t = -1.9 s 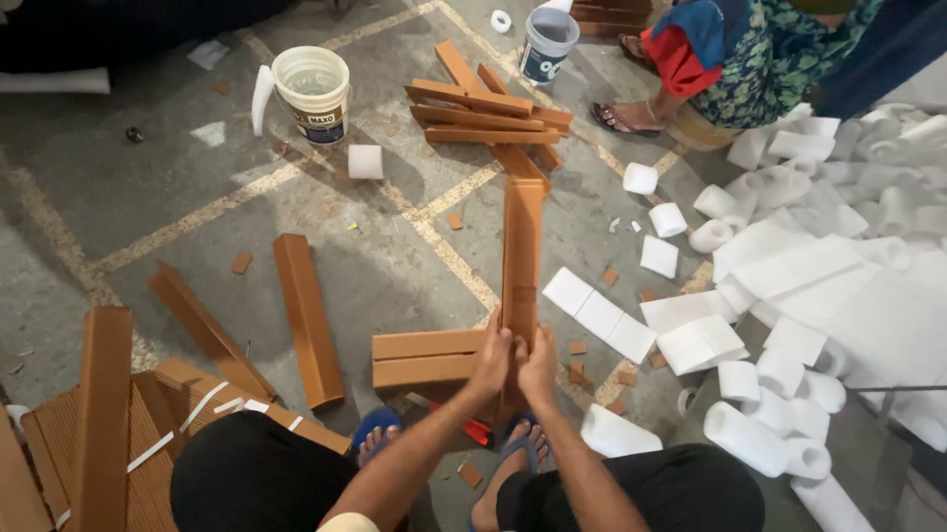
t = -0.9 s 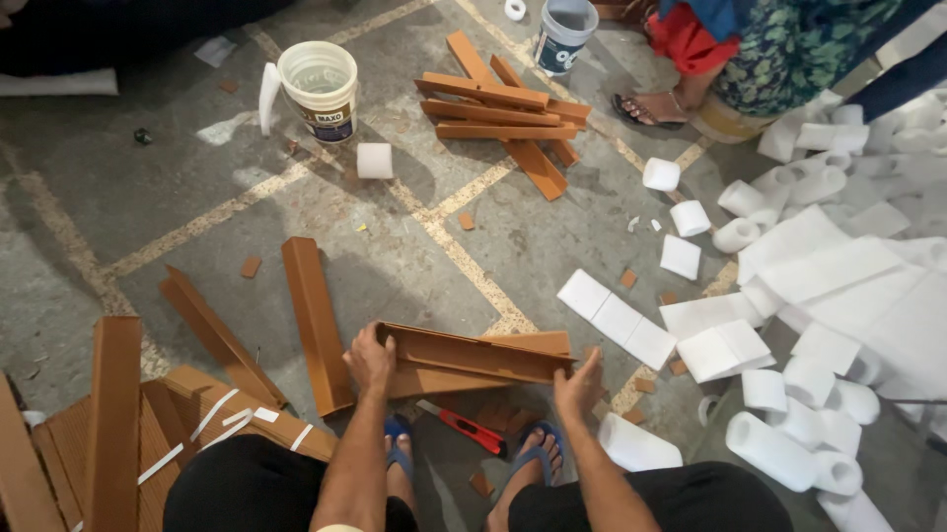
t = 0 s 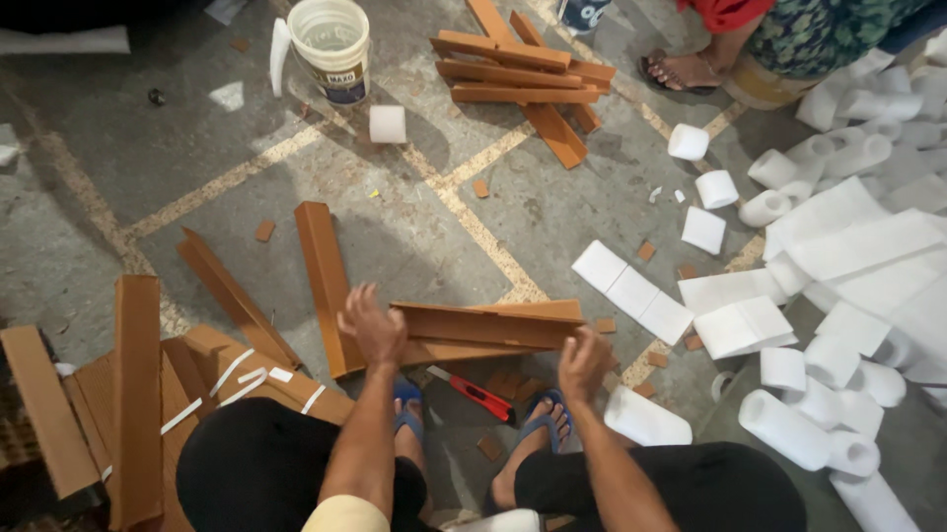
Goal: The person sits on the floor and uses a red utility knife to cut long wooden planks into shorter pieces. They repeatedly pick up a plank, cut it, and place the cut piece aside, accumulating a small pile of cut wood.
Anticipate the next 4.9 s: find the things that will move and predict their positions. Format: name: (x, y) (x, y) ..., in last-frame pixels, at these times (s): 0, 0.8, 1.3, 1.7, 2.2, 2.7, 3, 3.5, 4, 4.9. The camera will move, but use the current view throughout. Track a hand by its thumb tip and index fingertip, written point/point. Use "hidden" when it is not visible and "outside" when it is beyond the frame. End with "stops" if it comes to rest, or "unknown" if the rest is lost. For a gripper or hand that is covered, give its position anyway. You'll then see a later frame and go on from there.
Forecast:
red utility knife: (476, 395) (492, 407) (508, 350) (501, 351) (502, 345) (494, 330) (513, 355) (517, 349) (515, 342) (481, 403)
left hand: (396, 310)/(376, 284) (468, 317)/(471, 316) (475, 322)/(475, 324) (477, 320)/(477, 320) (479, 321)/(479, 321) (476, 323)/(478, 313) (479, 321)/(482, 315) (489, 321)/(492, 315) (490, 323)/(491, 321) (475, 331)/(483, 312)
right hand: (571, 338)/(579, 331) (503, 415)/(496, 391) (505, 363)/(515, 352) (500, 368)/(513, 355) (499, 361)/(512, 357) (494, 341)/(504, 342) (510, 369)/(522, 366) (513, 365)/(527, 361) (510, 361)/(523, 360) (491, 417)/(495, 414)

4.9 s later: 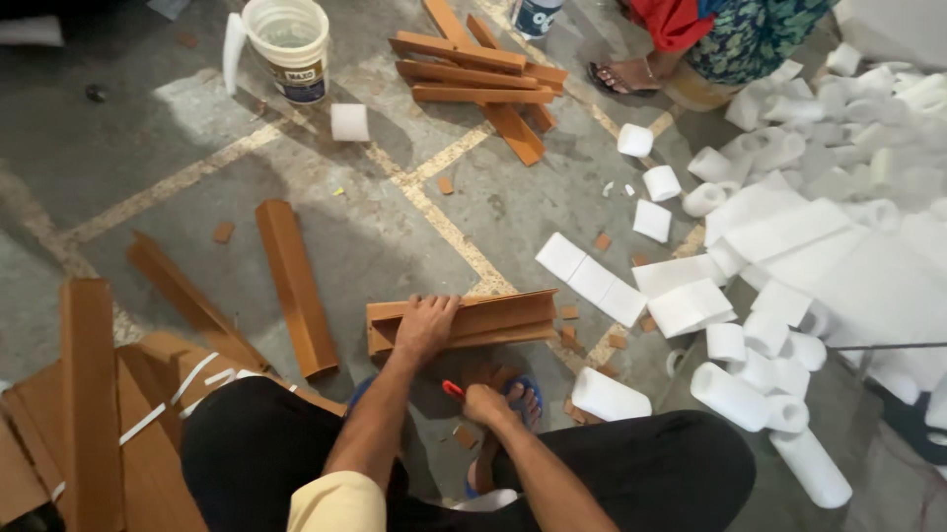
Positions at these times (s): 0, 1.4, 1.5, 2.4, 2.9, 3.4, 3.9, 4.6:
notched brown angle plank template: (465, 324) (454, 355) (454, 355) (454, 355) (454, 355) (454, 355) (454, 355) (493, 296)
brown angle plank: (465, 307) (589, 275) (601, 286) (564, 298) (575, 292) (477, 212) (494, 65) (494, 65)
brown angle plank: (296, 288) (296, 288) (296, 288) (296, 288) (296, 288) (296, 288) (290, 281) (349, 212)
left hand: (447, 318)/(454, 300) (551, 303)/(558, 276) (557, 314)/(563, 290) (555, 286)/(562, 274) (538, 298)/(549, 281) (467, 242)/(455, 218) (325, 309)/(284, 304) (354, 276)/(350, 253)
right hand: (464, 404)/(468, 401) (581, 288)/(575, 278) (582, 296)/(579, 287) (588, 284)/(567, 291) (568, 331)/(561, 330) (505, 301)/(511, 283) (525, 234)/(533, 224) (536, 304)/(531, 293)

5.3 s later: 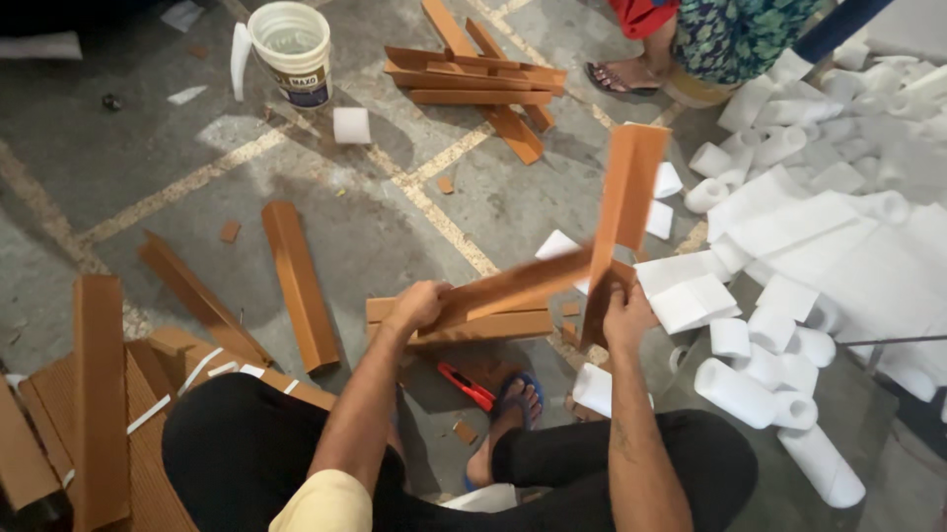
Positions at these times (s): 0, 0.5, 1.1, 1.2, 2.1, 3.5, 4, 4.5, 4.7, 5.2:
red utility knife: (468, 386) (468, 386) (468, 386) (468, 386) (468, 386) (491, 363) (477, 329) (474, 333) (471, 322) (476, 317)
notched brown angle plank template: (621, 236) (454, 319) (449, 310) (461, 313) (458, 318) (459, 310) (455, 310) (456, 306) stops
brown angle plank: (506, 290) (450, 305) (450, 302) (462, 306) (457, 307) (461, 297) (457, 298) (457, 295) (460, 292) (464, 290)
left hand: (440, 303)/(452, 296) (366, 299)/(361, 279) (369, 305)/(374, 292) (371, 302)/(370, 294) (369, 307)/(365, 304) (444, 302)/(446, 301) stops
right hand: (616, 285)/(625, 276) (522, 328)/(517, 316) (527, 313)/(530, 291) (540, 314)/(557, 292) (535, 313)/(554, 302) (495, 383)/(498, 373) (472, 343)/(482, 331) (468, 342)/(480, 337) (468, 333)/(477, 331) (472, 332)/(484, 330)

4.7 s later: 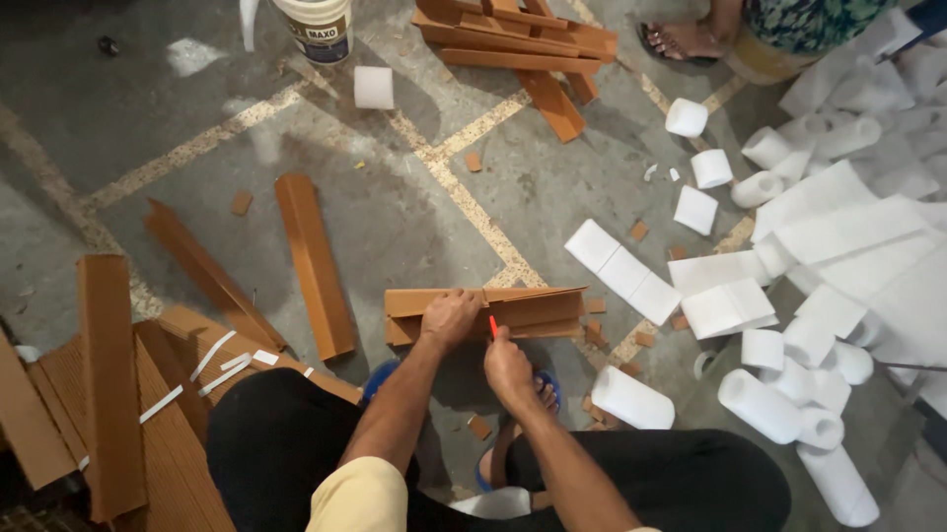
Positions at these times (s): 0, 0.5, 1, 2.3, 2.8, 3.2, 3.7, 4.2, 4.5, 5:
red utility knife: (493, 325) (499, 322) (507, 337) (480, 388) (468, 391) stops
notched brown angle plank template: (488, 315) (493, 319) (488, 333) (494, 343) (488, 356) (495, 356) (517, 383) (496, 431) stops
brown angle plank: (488, 301) (496, 315) (493, 333) (505, 357) (498, 371) (502, 350) (672, 443) outside outside outside
left hand: (470, 311)/(471, 306) (473, 308)/(475, 304) (482, 310)/(483, 305) (485, 317)/(488, 310) (450, 348)/(471, 318) (456, 351)/(474, 325) (502, 341)/(502, 313) (589, 340)/(591, 325) (586, 342)/(585, 334) (577, 325)/(578, 323)
right hand: (492, 342)/(500, 340) (497, 344)/(509, 342) (502, 354)/(514, 354) (489, 413)/(490, 398) (496, 321)/(496, 307) (503, 316)/(501, 317) (575, 298)/(573, 276) (601, 331)/(610, 324) (588, 337)/(581, 338) (586, 320)/(570, 315)

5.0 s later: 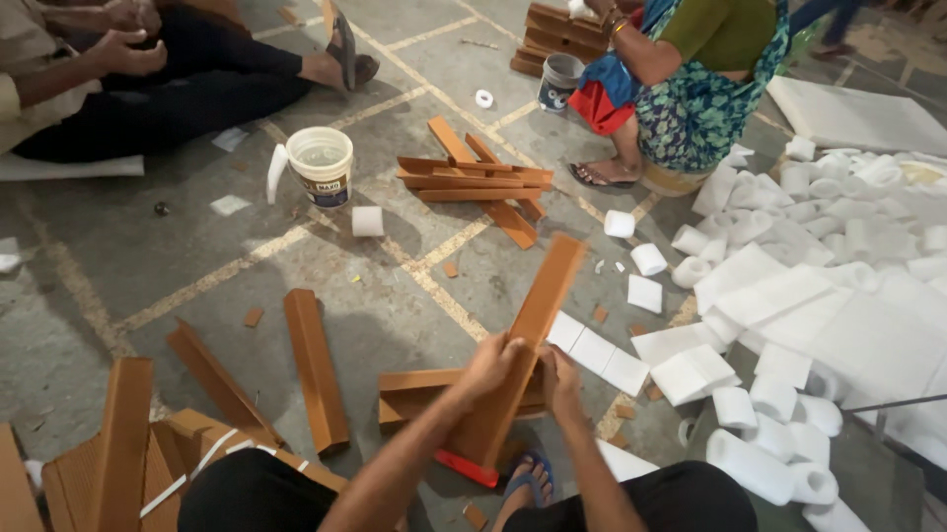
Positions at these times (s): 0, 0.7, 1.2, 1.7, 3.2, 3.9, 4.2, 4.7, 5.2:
notched brown angle plank template: (432, 403) (432, 403) (432, 403) (453, 381) (441, 383) (578, 293) (618, 286) (577, 278) (554, 287)
brown angle plank: (521, 350) (462, 295) (501, 196) stops
brown angle plank: (315, 369) (315, 369) (315, 369) (316, 352) (310, 353) (458, 264) (504, 300) (538, 294) (538, 282)
left hand: (524, 342)/(529, 346) (455, 307)/(449, 295) (349, 345)/(317, 332) (344, 403)/(308, 406) (335, 392)/(313, 404) (429, 338)/(447, 322) (462, 362)/(474, 353) (491, 345)/(497, 331) (511, 365)/(507, 345)
right hand: (542, 352)/(531, 354) (493, 380)/(496, 362) (541, 279)/(544, 281) (498, 392)/(495, 378) (500, 385)/(500, 384) (598, 328)/(602, 329) (623, 330)/(625, 322) (581, 332)/(575, 325) (557, 341)/(555, 334)

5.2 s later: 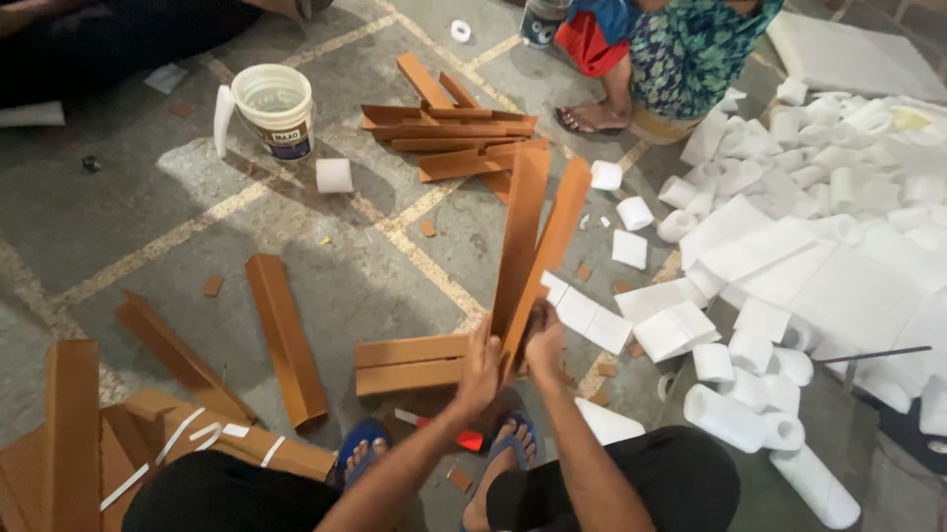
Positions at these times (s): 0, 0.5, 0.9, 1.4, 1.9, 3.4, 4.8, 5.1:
red utility knife: (456, 434) (456, 434) (456, 434) (456, 434) (456, 434) (472, 405) (452, 348) (455, 353)
notched brown angle plank template: (546, 266) (481, 279) (451, 355) (443, 358) (446, 358) stops
brown angle plank: (519, 244) (472, 270) (451, 340) (442, 345) (446, 345) (448, 339) (447, 334) (449, 342)
left hand: (493, 335)/(488, 314) (503, 378)/(496, 345) (338, 328)/(326, 319) (358, 355)/(346, 345) (355, 354)/(349, 350) (430, 341)/(431, 341) stops
right hand: (540, 307)/(537, 299) (502, 320)/(504, 303) (492, 348)/(483, 340) (523, 346)/(547, 323) (523, 348)/(544, 333) (475, 419)/(481, 397) (456, 360)/(463, 359) (453, 360)/(462, 358)

